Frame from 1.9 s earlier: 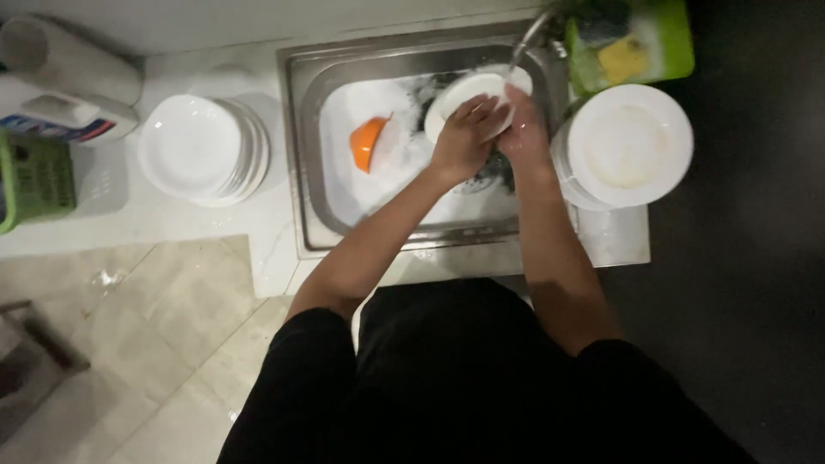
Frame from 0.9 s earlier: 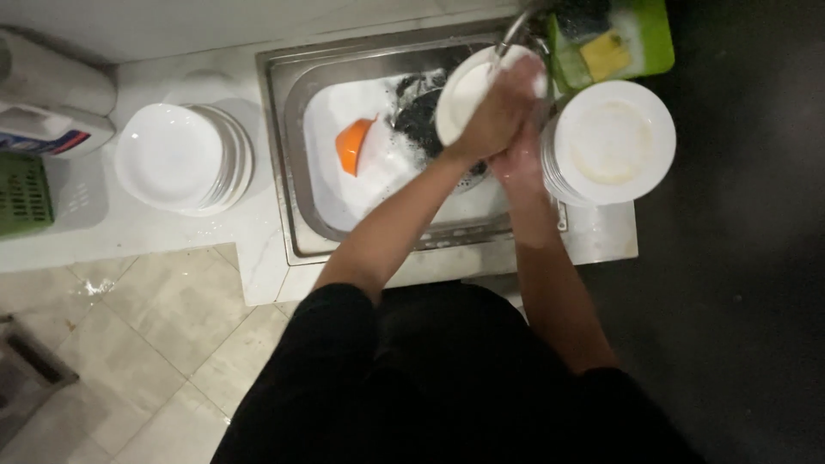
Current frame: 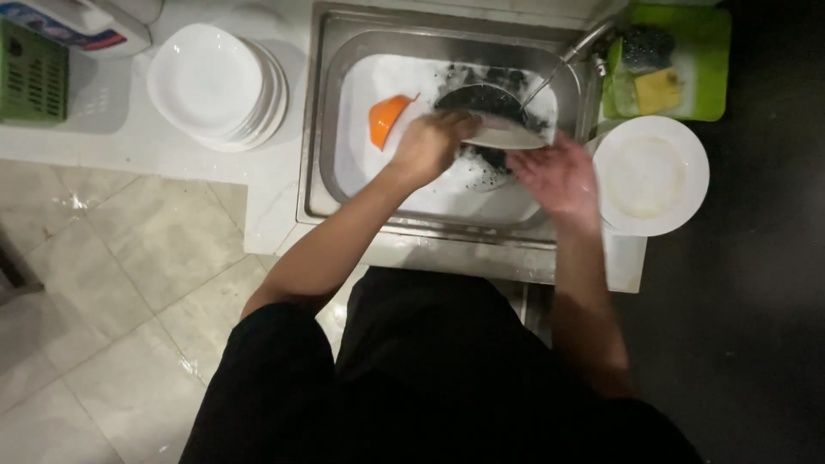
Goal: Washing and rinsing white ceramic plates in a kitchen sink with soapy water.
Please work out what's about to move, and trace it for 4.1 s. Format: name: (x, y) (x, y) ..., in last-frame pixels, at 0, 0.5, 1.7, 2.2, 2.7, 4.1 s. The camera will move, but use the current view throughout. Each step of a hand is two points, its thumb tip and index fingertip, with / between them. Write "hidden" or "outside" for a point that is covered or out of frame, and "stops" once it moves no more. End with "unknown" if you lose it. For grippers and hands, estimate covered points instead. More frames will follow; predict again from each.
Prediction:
white ceramic plate: (496, 130) (218, 83) (213, 72) stops
white ceramic plate: (648, 175) (645, 177) (623, 160) (519, 115) (532, 83) (520, 101)
left hand: (459, 132)/(471, 126) (204, 109)/(194, 106) (436, 93)/(435, 68) (607, 64)/(584, 82) (556, 133)/(568, 120) (506, 96)/(522, 62)
right hand: (562, 133)/(532, 136) (677, 204)/(708, 215) (640, 185)/(675, 166) (575, 124)/(564, 115) (573, 122)/(564, 104) (575, 117)/(552, 95)

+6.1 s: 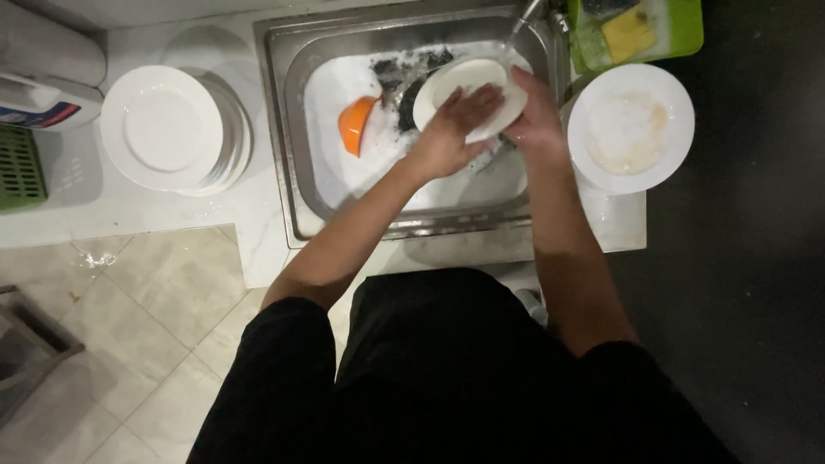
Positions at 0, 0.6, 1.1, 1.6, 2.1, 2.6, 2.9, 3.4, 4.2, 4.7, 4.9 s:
white ceramic plate: (469, 99) (501, 98) (512, 89) (503, 72) (493, 81) (485, 88) (506, 87) (484, 98) (505, 95) (443, 97) (347, 114)
left hand: (489, 137)/(499, 96) (491, 44)/(496, 38) (545, 103)/(553, 70) (537, 111)/(552, 68) (547, 108)/(552, 81) (515, 74)/(516, 46) (478, 82)/(460, 53) (490, 124)/(498, 116) (479, 63)/(478, 57) (399, 125)/(418, 96) (313, 139)/(319, 136)
right hand: (516, 67)/(498, 68) (503, 126)/(504, 110) (567, 96)/(547, 66) (559, 87)/(533, 71) (564, 91)/(527, 65) (541, 89)/(515, 64) (569, 100)/(536, 67) (511, 76)/(500, 82) (533, 118)/(536, 92) (478, 55)/(481, 43) (531, 33)/(523, 36)

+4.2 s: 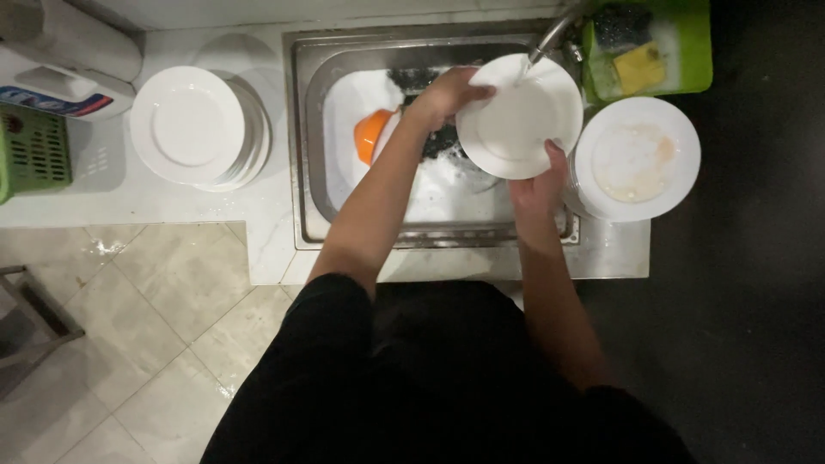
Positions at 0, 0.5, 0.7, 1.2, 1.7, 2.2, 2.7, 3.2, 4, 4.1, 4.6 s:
white ceramic plate: (518, 116) (458, 113) (365, 124) (175, 140) (193, 125) stops
white ceramic plate: (637, 159) (637, 159) (637, 159) (637, 159) (641, 160) (662, 153) (503, 135) (511, 89) (487, 108) (478, 109) (476, 105)
left hand: (495, 84)/(495, 78) (415, 138)/(435, 111) (331, 145)/(337, 143) (148, 172)/(149, 179) (168, 157)/(147, 170) (347, 110)/(347, 91) (556, 30)/(557, 52) (517, 135)/(524, 105) (496, 86)/(493, 41) (534, 110)/(522, 73) (523, 108)/(530, 70)
right hand: (544, 139)/(549, 115) (495, 77)/(499, 65) (548, 58)/(540, 60) (575, 136)/(579, 115) (662, 178)/(692, 184) (700, 161)/(717, 155) (537, 148)/(541, 127) (573, 93)/(547, 77) (550, 114)/(518, 89) stops

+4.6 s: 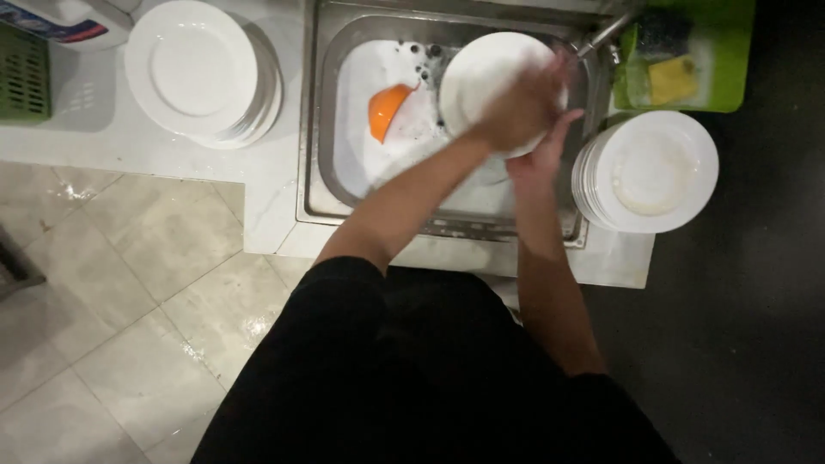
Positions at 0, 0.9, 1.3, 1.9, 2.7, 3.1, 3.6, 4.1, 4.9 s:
white ceramic plate: (503, 94) (515, 96) (544, 94) (538, 96) (518, 101) (545, 92) (511, 101) (546, 107) (528, 109)
left hand: (550, 103)/(564, 64) (543, 88)/(544, 51) (514, 153)/(534, 100) (528, 152)/(551, 140) (563, 56)/(542, 11) (516, 95)/(500, 54) (509, 138)/(542, 105) (543, 43)/(529, 58) (553, 77)/(552, 51)
right hand: (579, 110)/(545, 80) (576, 108)/(554, 87) (599, 116)/(573, 87) (600, 113)/(570, 87) (584, 116)/(571, 93) (601, 119)/(575, 88) (563, 78)/(545, 74) (530, 158)/(557, 123) (590, 116)/(557, 82)

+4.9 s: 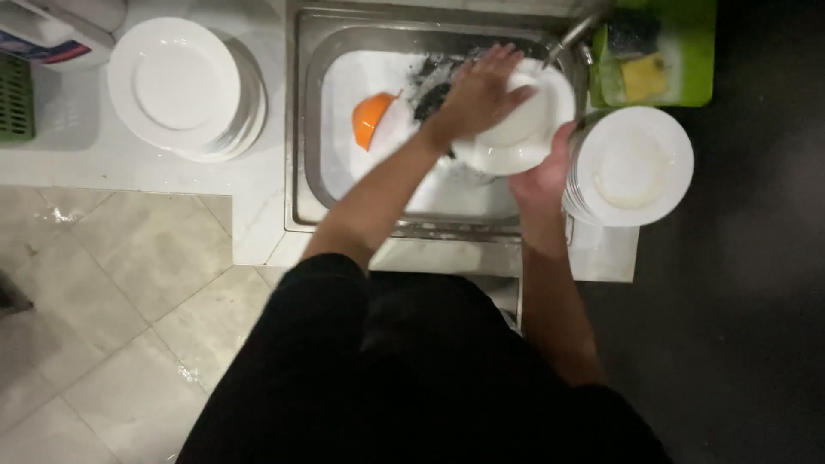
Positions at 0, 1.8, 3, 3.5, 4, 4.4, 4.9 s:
white ceramic plate: (512, 116) (492, 142) (173, 100) (181, 76) stops
white ceramic plate: (634, 166) (634, 166) (651, 172) (614, 127) (494, 87) (507, 94) (510, 85)
left hand: (533, 84)/(532, 59) (478, 125)/(484, 124) (134, 120)/(138, 137) (145, 83)/(115, 76) (512, 100)/(524, 83) (560, 70)/(551, 70) (557, 79)/(553, 42)
right hand: (571, 120)/(538, 89) (478, 184)/(470, 152) (675, 202)/(678, 208) (652, 151)/(640, 138) (527, 96)/(537, 71) (570, 98)/(549, 74) (571, 101)/(556, 75)

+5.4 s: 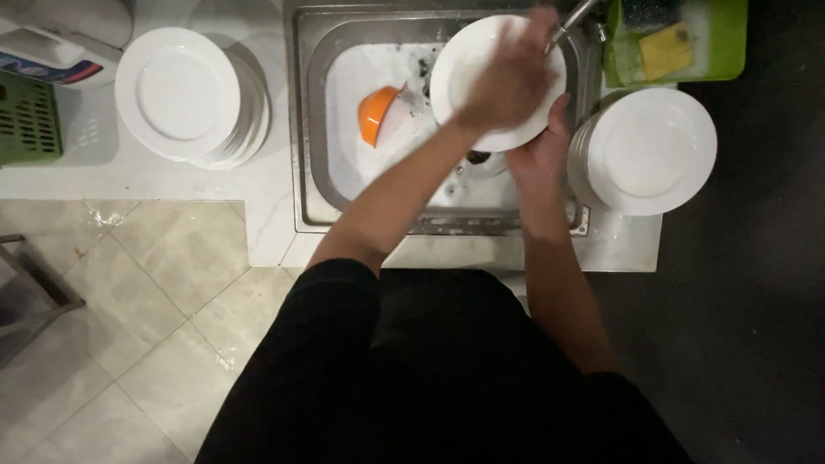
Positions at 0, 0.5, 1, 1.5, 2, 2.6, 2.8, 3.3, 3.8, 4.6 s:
white ceramic plate: (499, 84) (495, 80) (531, 91) (522, 80) (527, 93) (541, 95) (544, 95) (550, 85) (535, 77) (482, 104)
left hand: (549, 79)/(559, 38) (547, 90)/(554, 34) (516, 53)/(508, 78) (498, 92)/(515, 77) (538, 41)/(538, 38) (587, 60)/(606, 45) (561, 80)/(561, 48) (548, 106)/(542, 57) (560, 116)/(573, 66) (472, 133)/(475, 118)
right hand: (565, 93)/(544, 69) (565, 96)/(545, 69) (555, 115)/(560, 101) (566, 58)/(513, 54) (521, 135)/(523, 121) (593, 92)/(563, 70) (605, 101)/(570, 68) (622, 106)/(569, 58) (613, 87)/(569, 45) (522, 36)/(513, 57)

